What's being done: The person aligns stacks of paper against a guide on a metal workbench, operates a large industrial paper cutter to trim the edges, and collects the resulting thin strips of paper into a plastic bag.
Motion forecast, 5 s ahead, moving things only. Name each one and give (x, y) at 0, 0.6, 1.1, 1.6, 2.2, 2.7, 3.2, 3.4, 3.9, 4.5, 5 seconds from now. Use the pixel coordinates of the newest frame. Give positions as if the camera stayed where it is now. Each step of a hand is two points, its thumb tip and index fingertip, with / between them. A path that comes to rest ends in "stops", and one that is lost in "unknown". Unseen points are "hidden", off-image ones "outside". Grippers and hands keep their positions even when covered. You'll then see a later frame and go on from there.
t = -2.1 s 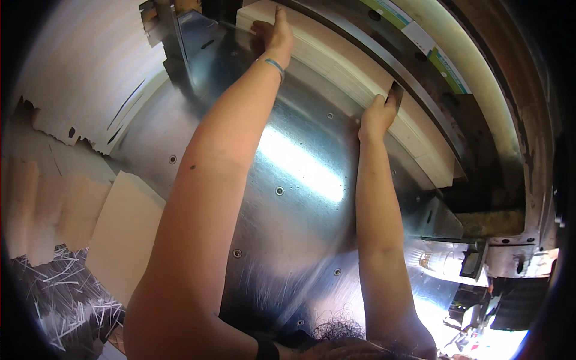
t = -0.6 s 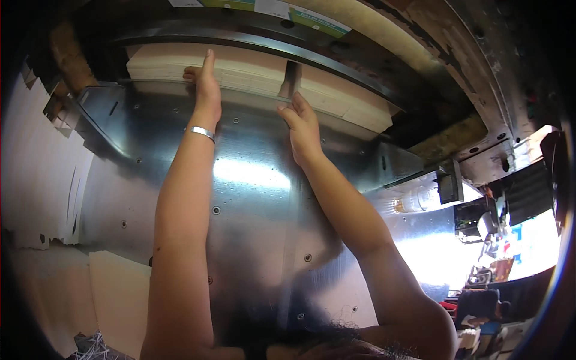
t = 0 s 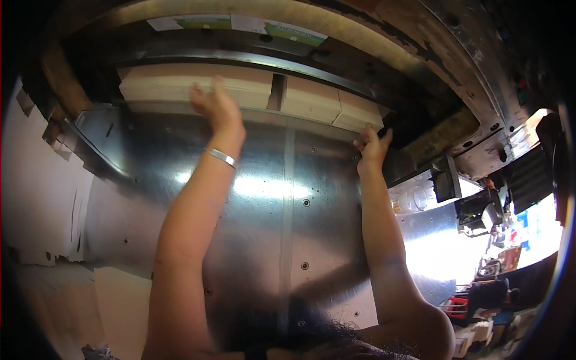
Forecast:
short cream paper stack: (335, 105) (330, 108) (323, 106) (320, 104) (323, 98) (325, 100) (321, 102) (317, 103) (318, 105) (321, 103) (326, 106)
left hand: (219, 75)/(195, 85) (297, 112)/(275, 104) (297, 112)/(271, 107) (313, 115)/(272, 109) (323, 107)/(280, 103) (319, 110)/(276, 98) (262, 82)/(238, 87) (254, 85)/(245, 88) (255, 89)/(244, 89) (294, 88)/(274, 100) (287, 93)/(298, 108)
right hand: (368, 126)/(381, 127) (362, 122)/(370, 122) (361, 121)/(364, 122) (362, 117)/(360, 116) (363, 113)/(362, 112) (364, 113)/(362, 112) (366, 113)/(371, 117) (370, 111)/(371, 112) (365, 113)/(361, 105) (350, 113)/(357, 103) (351, 119)/(360, 105)

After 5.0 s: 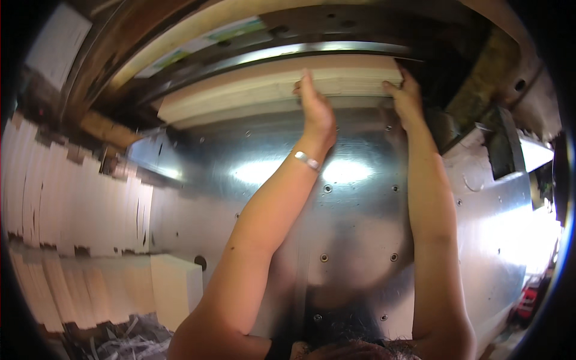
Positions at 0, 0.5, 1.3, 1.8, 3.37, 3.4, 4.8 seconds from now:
long cream paper stack: (220, 95) (220, 95) (225, 89) (221, 87) (228, 86) (225, 87) (216, 93)
short cream paper stack: (349, 76) (348, 74) (352, 72) (350, 70) (339, 73) (336, 71) (332, 76)
left hand: (293, 78)/(312, 88) (242, 70)/(246, 93) (198, 82)/(209, 105) (167, 106)/(180, 107) (218, 79)/(217, 101) (222, 78)/(220, 100) (248, 80)/(258, 83)
right hand: (383, 82)/(390, 64) (384, 81)/(392, 63) (390, 82)/(397, 62) (393, 80)/(403, 65) (359, 101)/(370, 76) (360, 102)/(371, 76) (351, 99)/(366, 74)

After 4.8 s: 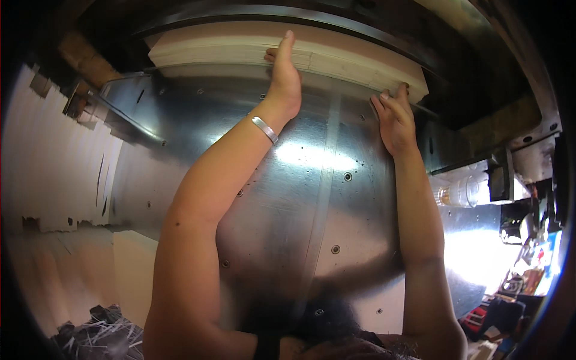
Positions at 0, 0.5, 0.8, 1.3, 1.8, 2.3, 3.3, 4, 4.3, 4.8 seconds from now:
left hand: (287, 38)/(283, 47) (299, 38)/(284, 48) (310, 45)/(315, 64) (314, 44)/(332, 61) (311, 49)/(326, 66) (320, 52)/(327, 67) (253, 314)/(265, 305) (256, 291)/(271, 282) (251, 290)/(267, 280) (248, 288)/(264, 278)
right hand: (386, 96)/(398, 77) (383, 94)/(396, 80) (381, 93)/(396, 77) (380, 96)/(394, 76) (374, 97)/(395, 84) (376, 97)/(395, 85) (354, 82)/(380, 73) stops

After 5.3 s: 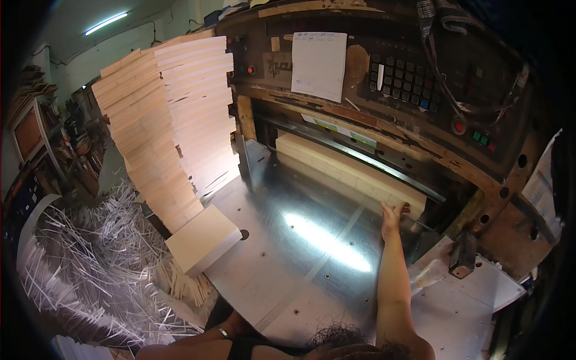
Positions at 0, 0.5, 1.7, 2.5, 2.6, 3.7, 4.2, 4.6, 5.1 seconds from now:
left hand: (248, 298)/(265, 302) (239, 296)/(232, 287) (267, 318)/(267, 305) unknown

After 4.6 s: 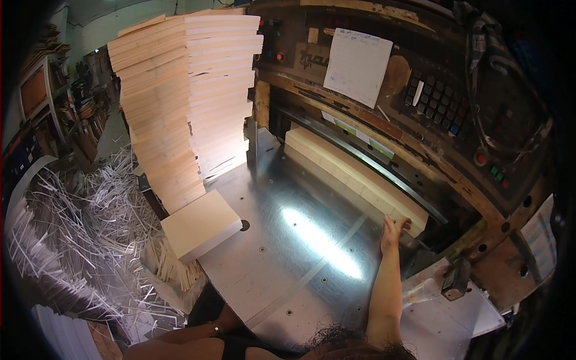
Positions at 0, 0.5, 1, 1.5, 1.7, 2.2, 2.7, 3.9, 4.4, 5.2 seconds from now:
short cream paper stack: (396, 203) (396, 203) (396, 203) (398, 209) (399, 208) (399, 210) (398, 215) stops

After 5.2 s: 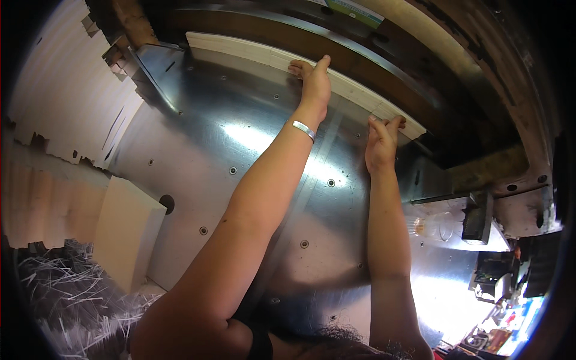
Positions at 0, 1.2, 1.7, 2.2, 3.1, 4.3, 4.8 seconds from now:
left hand: (325, 54)/(292, 65) (265, 22)/(241, 49) (219, 21)/(216, 35) (213, 19)/(219, 27) (209, 23)/(220, 28) (366, 84)/(354, 85) (347, 77)/(344, 93)
right hand: (371, 118)/(394, 109) (380, 125)/(393, 111) (385, 126)/(398, 110) (390, 125)/(397, 113) (386, 123)/(396, 112) (379, 123)/(391, 108) (364, 113)/(392, 103)

